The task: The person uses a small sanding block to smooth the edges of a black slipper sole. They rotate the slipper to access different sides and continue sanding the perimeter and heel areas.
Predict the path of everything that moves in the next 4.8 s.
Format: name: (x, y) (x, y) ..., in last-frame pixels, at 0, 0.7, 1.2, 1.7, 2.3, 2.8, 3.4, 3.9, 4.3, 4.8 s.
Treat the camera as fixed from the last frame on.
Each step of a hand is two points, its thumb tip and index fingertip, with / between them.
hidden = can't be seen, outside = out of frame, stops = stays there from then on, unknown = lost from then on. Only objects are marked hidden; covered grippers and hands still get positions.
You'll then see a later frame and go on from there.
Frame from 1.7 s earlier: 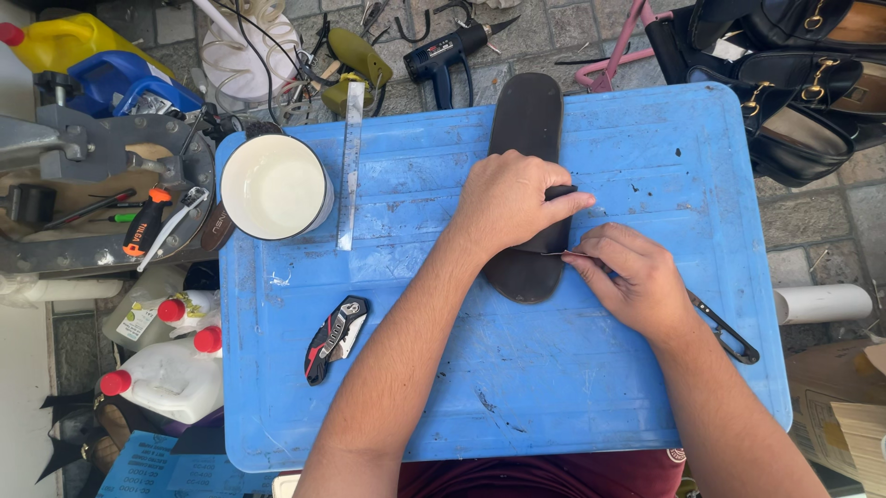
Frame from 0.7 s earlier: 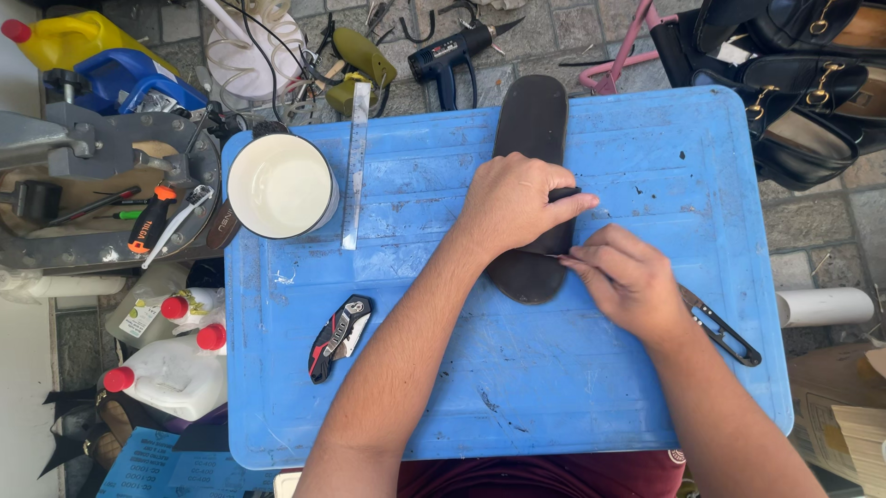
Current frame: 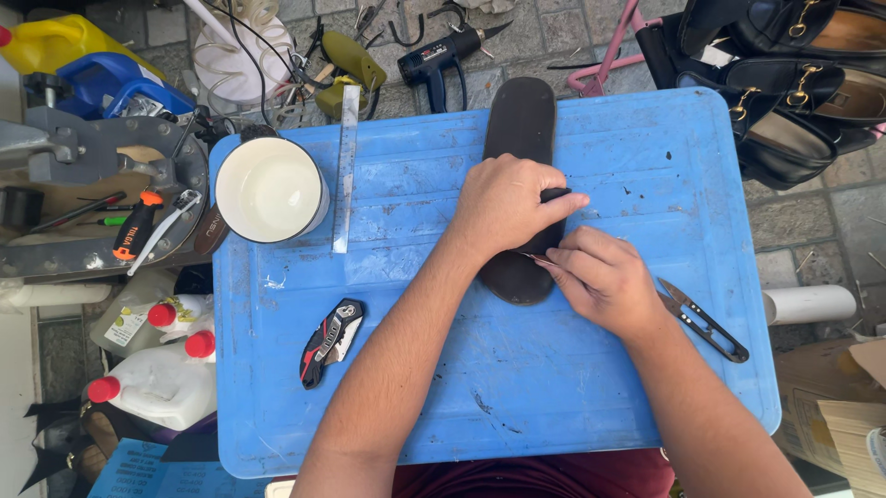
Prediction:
black slide slipper: (519, 191) (518, 191) (516, 190) (513, 190) (517, 191) (511, 188) (513, 200) (536, 174) (544, 165) (547, 166)
small reddish-brown sanding block: (547, 260) (550, 255) (539, 258) (564, 257) (638, 217) (620, 219) (552, 256) (578, 238) (613, 234) (599, 231)
left hand: (587, 203)/(555, 204) (586, 200)/(559, 198) (583, 199)/(560, 198) (581, 200)/(560, 193) (577, 200)/(552, 200) (546, 163)/(527, 181) (503, 176)/(497, 147) (516, 258)/(498, 183) (491, 256)/(524, 198) (501, 242)/(542, 197)
right hand: (547, 268)/(553, 259) (550, 260)/(561, 257) (542, 264)/(550, 256) (561, 259)/(569, 253) (630, 222)/(656, 210) (616, 229)/(628, 202) (512, 263)/(558, 241) (534, 250)/(573, 234) (614, 231)/(627, 224) (593, 231)/(595, 221)

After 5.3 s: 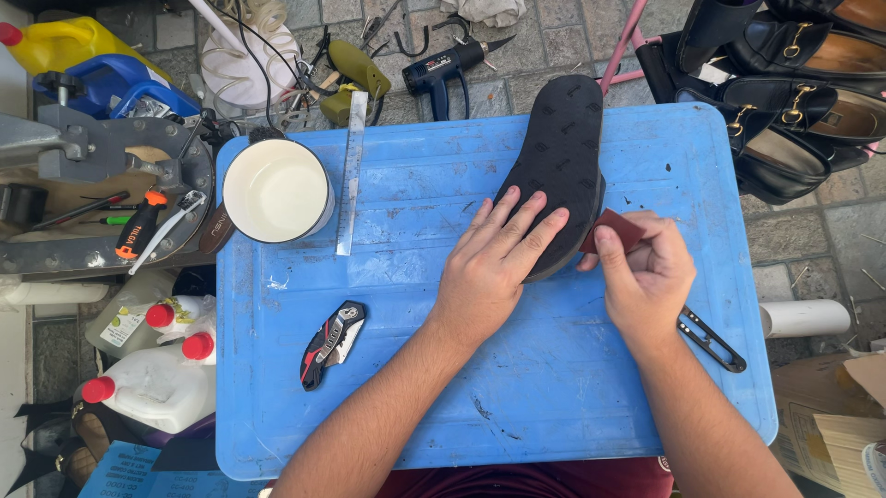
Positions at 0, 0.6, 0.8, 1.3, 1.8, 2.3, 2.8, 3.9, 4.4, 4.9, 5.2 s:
small reddish-brown sanding block: (611, 234) (609, 241) (610, 242) (616, 238) (605, 252) (594, 246) (594, 242) (600, 239) (657, 232) (635, 224) (623, 240)
left hand: (525, 249)/(564, 209) (522, 251)/(562, 209) (523, 251)/(563, 209) (518, 255)/(561, 206) (508, 255)/(552, 200) (509, 256)/(551, 201) (509, 249)/(545, 199) (512, 244)/(545, 202) (503, 235)/(513, 190) (523, 245)/(545, 207) (520, 249)/(561, 210)
right hand: (603, 232)/(616, 232) (596, 239)/(611, 236) (597, 239)/(608, 235) (609, 236)/(626, 235) (598, 248)/(615, 248) (578, 247)/(586, 244) (585, 242)/(592, 239) (592, 239)/(599, 236) (653, 232)/(650, 216) (632, 230)/(655, 202) (609, 244)/(619, 231)

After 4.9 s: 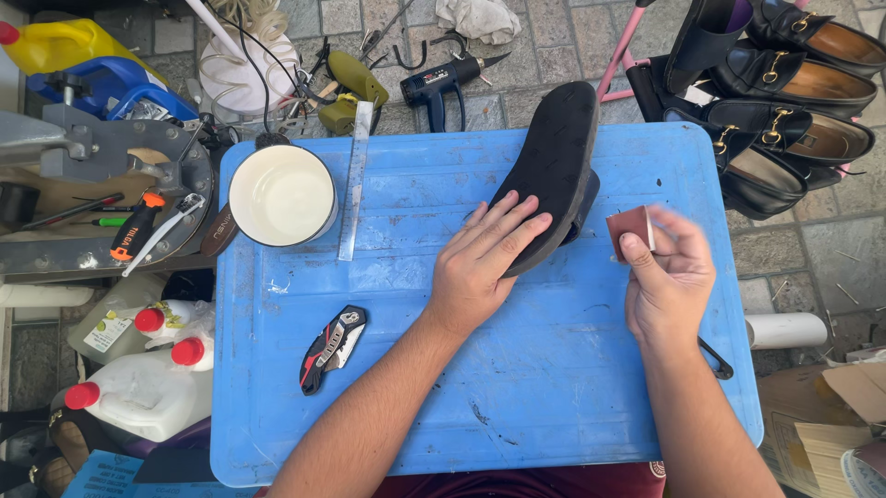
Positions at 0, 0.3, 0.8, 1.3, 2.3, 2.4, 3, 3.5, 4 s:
small reddish-brown sanding block: (630, 232) (619, 248) (605, 245) (581, 254) (579, 248) (575, 251) (625, 238) (576, 245) (561, 247)
left hand: (523, 250)/(547, 214) (520, 254)/(561, 216) (523, 252)/(565, 217) (518, 252)/(556, 211) (515, 249)/(547, 211) (514, 249)/(548, 207) (519, 239)/(532, 203) (516, 247)/(513, 197) (509, 245)/(518, 194)
right hand: (627, 238)/(648, 212) (605, 251)/(614, 239) (588, 249)/(595, 245) (568, 257)/(572, 255) (567, 253)/(568, 251) (565, 255)/(567, 251) (614, 245)/(638, 227) (568, 254)/(570, 242) (553, 249)/(559, 245)

